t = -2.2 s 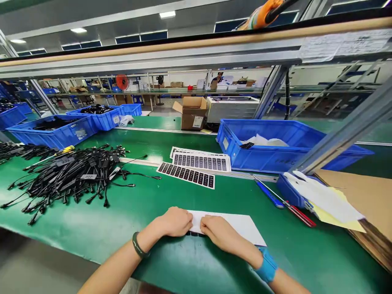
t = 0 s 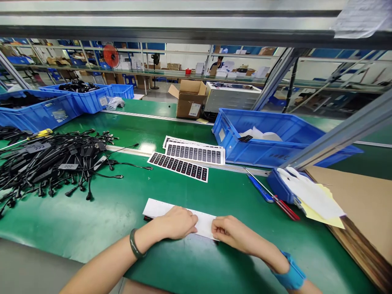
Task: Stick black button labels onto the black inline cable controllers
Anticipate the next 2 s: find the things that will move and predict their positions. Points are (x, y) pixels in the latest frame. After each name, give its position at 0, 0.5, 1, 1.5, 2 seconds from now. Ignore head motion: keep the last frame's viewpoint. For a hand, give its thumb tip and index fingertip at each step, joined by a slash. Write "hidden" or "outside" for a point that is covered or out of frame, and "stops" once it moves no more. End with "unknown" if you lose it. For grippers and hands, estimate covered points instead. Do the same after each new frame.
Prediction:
white sheet of black button labels: (187, 220) (187, 219) (190, 220) (187, 214) (183, 210)
left hand: (196, 231)/(191, 226) (209, 238)/(197, 224) (210, 238)/(199, 227) (202, 227)/(197, 224) (185, 210)/(184, 214)
right hand: (216, 232)/(219, 240) (215, 229)/(218, 238) (225, 235)/(230, 244) (224, 224)/(224, 230) (215, 220)/(214, 215)

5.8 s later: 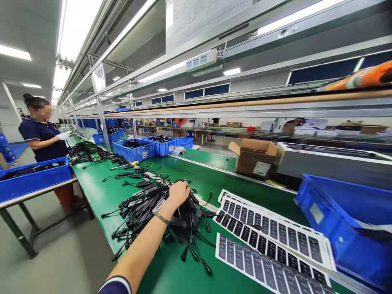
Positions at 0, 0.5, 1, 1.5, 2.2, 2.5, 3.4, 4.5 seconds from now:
black inline cable controller: hidden (200, 180) outside outside outside outside outside outside
left hand: (189, 189)/(184, 184) (207, 176)/(204, 176) outside outside outside outside outside outside

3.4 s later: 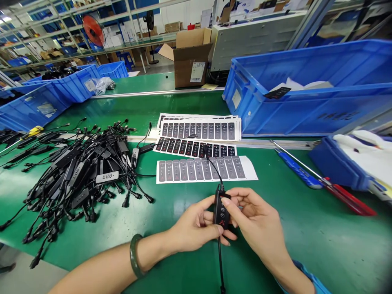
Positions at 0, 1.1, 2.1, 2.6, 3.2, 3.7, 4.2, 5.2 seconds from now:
black inline cable controller: (221, 210) (217, 209) hidden hidden hidden (316, 203) stops
black inline cable controller: hidden hidden hidden hidden (120, 138) (105, 157) (153, 243) (210, 265)
black button label: (224, 212) (216, 207) hidden hidden hidden hidden hidden hidden
black button label: hidden hidden hidden hidden (235, 168) (216, 177) (178, 241) (217, 267)
left hand: (235, 233)/(232, 198) (222, 205)/(223, 214) (204, 217)/(201, 185) (171, 174)/(169, 160) (122, 136)/(120, 136) (113, 165)/(114, 154) (157, 292)/(170, 221) outside/(233, 247)
right hand: (223, 198)/(226, 196) (218, 198)/(213, 179) (254, 169)/(247, 164) unknown

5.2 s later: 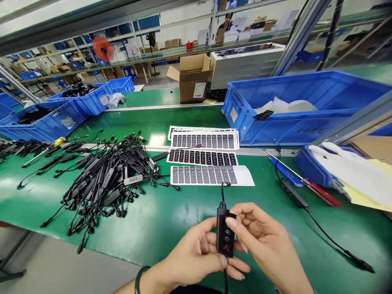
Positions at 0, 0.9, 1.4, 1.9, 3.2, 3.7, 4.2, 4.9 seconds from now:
black inline cable controller: (224, 232) (223, 233) (226, 235) (231, 239) hidden hidden hidden (284, 198)
black inline cable controller: hidden hidden hidden hidden hidden hidden (124, 154) (229, 224)
black button label: (228, 234) (226, 235) (227, 236) (232, 239) hidden hidden hidden (284, 197)
black button label: hidden hidden hidden hidden hidden hidden (249, 194) (234, 225)
left hand: (241, 264)/(238, 222) (240, 258)/(238, 223) (241, 258)/(240, 230) (237, 239)/(246, 250) (198, 202)/(193, 185) (135, 188)/(132, 182) (126, 158)/(132, 160) (248, 262)/(241, 211)
right hand: (227, 218)/(230, 219) (225, 220)/(226, 219) (223, 225)/(232, 206) (238, 218)/(222, 210) unknown

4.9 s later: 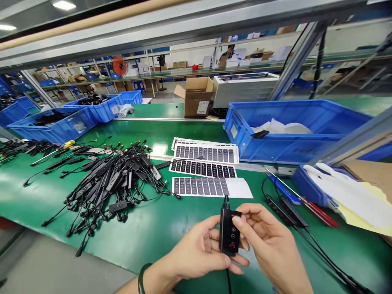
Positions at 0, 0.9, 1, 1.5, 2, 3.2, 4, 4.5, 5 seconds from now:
black inline cable controller: (228, 230) (228, 232) (228, 232) (228, 233) (227, 233) (218, 223) hidden hidden hidden
black button label: (232, 232) (231, 235) (231, 235) (231, 234) (230, 235) (219, 223) hidden hidden hidden
left hand: (244, 267)/(239, 219) (243, 267)/(240, 222) (243, 267)/(239, 222) (242, 267)/(239, 222) (246, 260)/(242, 223) (224, 222)/(232, 229) (193, 213)/(193, 195) (173, 207)/(174, 188) (131, 195)/(133, 193)
right hand: (232, 216)/(236, 213) (229, 220)/(233, 219) (229, 221)/(233, 219) (231, 221)/(234, 220) (230, 222)/(232, 220) (221, 219)/(216, 200) (248, 183)/(243, 182) unknown

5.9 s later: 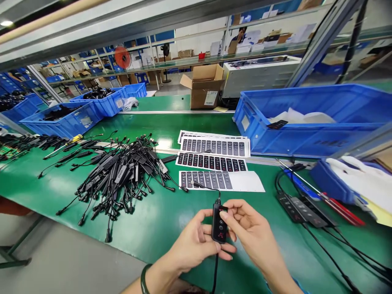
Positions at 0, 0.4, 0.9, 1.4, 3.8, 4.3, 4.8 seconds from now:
black inline cable controller: hidden hidden hidden hidden (152, 160) (160, 165) (214, 213)
left hand: (233, 250)/(222, 216) (232, 248)/(222, 217) (231, 242)/(222, 216) (236, 243)/(223, 217) (162, 159)/(154, 153) (160, 172)/(165, 163) (226, 238)/(218, 202)

